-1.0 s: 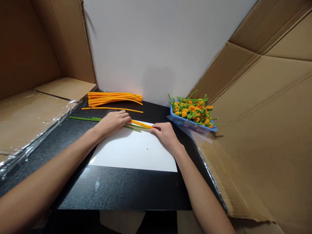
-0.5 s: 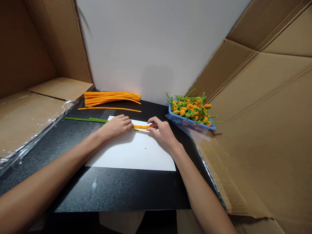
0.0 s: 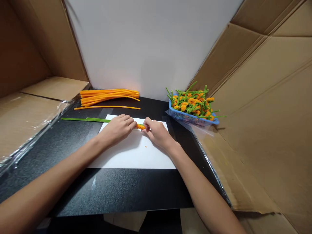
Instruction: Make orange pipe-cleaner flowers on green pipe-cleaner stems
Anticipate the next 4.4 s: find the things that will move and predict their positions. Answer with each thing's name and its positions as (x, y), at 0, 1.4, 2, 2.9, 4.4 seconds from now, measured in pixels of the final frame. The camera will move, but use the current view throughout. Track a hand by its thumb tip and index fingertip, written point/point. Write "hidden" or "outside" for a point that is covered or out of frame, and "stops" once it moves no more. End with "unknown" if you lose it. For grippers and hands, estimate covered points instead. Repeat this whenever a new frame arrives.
coiled orange pipe cleaner: (140, 127) (138, 133) (133, 121) hidden (108, 106)
thin wooden stick: hidden hidden (143, 122) (152, 112) (147, 116)
green pipe cleaner: (104, 120) (104, 120) (104, 120) (104, 120) (136, 107)
left hand: (132, 125)/(132, 127) (133, 133)/(130, 138) (126, 120)/(123, 122) (119, 115)/(113, 118) (109, 107)/(111, 102)
right hand: (144, 130)/(144, 130) (138, 135)/(137, 139) (144, 125)/(145, 124) (164, 117)/(163, 119) (159, 116)/(157, 119)

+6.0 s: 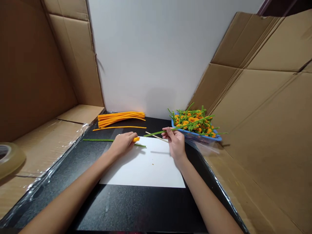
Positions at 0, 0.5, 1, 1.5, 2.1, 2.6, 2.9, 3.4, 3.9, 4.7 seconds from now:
coiled orange pipe cleaner: (136, 139) (136, 140) (137, 141) (140, 141) (142, 140) (142, 139) (145, 140) (148, 142) (148, 143) (146, 145)
green pipe cleaner: (175, 129) (176, 130) (180, 130) (173, 130) (171, 131) (170, 132) (170, 132) (165, 132) (158, 132) (152, 137)
left hand: (132, 140)/(135, 141) (132, 140)/(135, 141) (140, 141)/(135, 142) (142, 141)/(140, 142) (141, 138)/(142, 134) (145, 139)/(145, 132) (147, 143)/(143, 147) (149, 144)/(150, 150) (150, 140)/(149, 150) (150, 139)/(149, 150)
right hand: (166, 127)/(164, 130) (162, 129)/(159, 131) (159, 132)/(156, 133) (162, 129)/(160, 133) (155, 133)/(153, 135) (159, 131)/(157, 133) (157, 132)/(155, 134) (151, 136)/(149, 138) stops

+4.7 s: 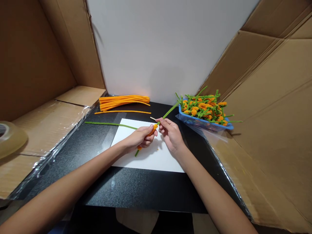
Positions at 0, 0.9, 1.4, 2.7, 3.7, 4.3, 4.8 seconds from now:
coiled orange pipe cleaner: (152, 130) (154, 124) (151, 121) (134, 113) (147, 133) (149, 128) (149, 126)
green pipe cleaner: (159, 122) (170, 121) (167, 126) (146, 132) (155, 139) (157, 139) (158, 135)
left hand: (156, 124)/(155, 135) (153, 130)/(151, 125) (141, 118)/(141, 114) (137, 117)/(136, 110) (145, 130)/(153, 123) (151, 131)/(149, 120) (148, 127)/(151, 124)
right hand: (158, 120)/(156, 123) (183, 114)/(186, 114) (175, 118)/(175, 113) (154, 126)/(153, 117) (159, 127)/(153, 126) (160, 123)/(156, 125) (162, 121)/(159, 124)

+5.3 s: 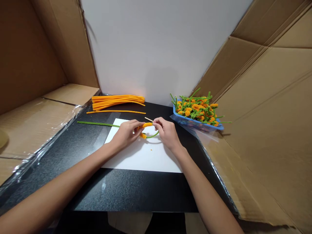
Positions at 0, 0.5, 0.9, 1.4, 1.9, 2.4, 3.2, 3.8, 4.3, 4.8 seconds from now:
green pipe cleaner: (152, 136) (151, 134) (152, 135) (150, 137) (148, 139) (149, 136) (149, 138) (145, 136) (142, 134) (150, 126)
left hand: (142, 129)/(146, 126) (142, 127)/(144, 125) (143, 129)/(146, 129) (142, 129)/(144, 131) (143, 129)/(146, 128) (144, 127)/(142, 126) (145, 129)/(142, 129) (140, 120)/(136, 122) (134, 115)/(133, 117) (140, 125)/(138, 128)
right hand: (155, 123)/(153, 126) (154, 123)/(153, 123) (156, 123)/(153, 125) (152, 125)/(150, 126) (150, 128)/(148, 128) (152, 126)/(151, 125) (150, 127)/(150, 126) (153, 125)/(150, 126) (158, 124)/(156, 126) (149, 127)/(150, 127)

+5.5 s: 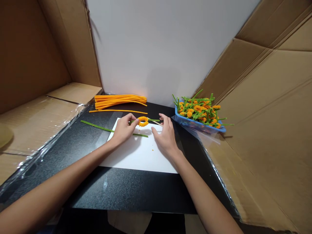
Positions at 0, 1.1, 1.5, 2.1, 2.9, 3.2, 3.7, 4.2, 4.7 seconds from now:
coiled orange pipe cleaner: (143, 121) (147, 128) (144, 128) (144, 126) (147, 125) (146, 126) (146, 128) (145, 127) (145, 124)
green pipe cleaner: (150, 120) (152, 130) (149, 127) (139, 123) (142, 124) (151, 128) (150, 129) (138, 129) (153, 119)
green pipe cleaner: (112, 131) (112, 131) (112, 131) (114, 135) (111, 134) (114, 135) (111, 134) (114, 136) (112, 116)
left hand: (139, 119)/(136, 123) (142, 127)/(139, 130) (137, 124)/(134, 126) (137, 124)/(139, 125) (137, 125)/(138, 127) (142, 124)/(142, 127) (136, 126)/(139, 129) (146, 128)/(147, 126) (142, 127)/(145, 127)
right hand: (155, 127)/(159, 114) (150, 129)/(151, 134) (153, 129)/(153, 133) (149, 128)/(148, 128) (156, 127)/(153, 131) (152, 129)/(147, 128) (153, 129)/(147, 132) (151, 127)/(146, 127) (152, 123)/(150, 126)

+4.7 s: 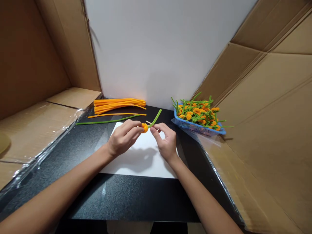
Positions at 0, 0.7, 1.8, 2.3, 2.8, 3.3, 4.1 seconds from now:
coiled orange pipe cleaner: (144, 128) (147, 126) (146, 127) (151, 126) (149, 130) (149, 130) (147, 133)
green pipe cleaner: (152, 124) (154, 120) (150, 119) (151, 118) (143, 123) (147, 122) (144, 124)
right hand: (152, 128)/(150, 130) (149, 129)/(150, 125) (146, 131)/(147, 124) (149, 128)/(152, 124) (147, 132)/(147, 127) (146, 132)/(145, 127) (145, 137)/(142, 130)

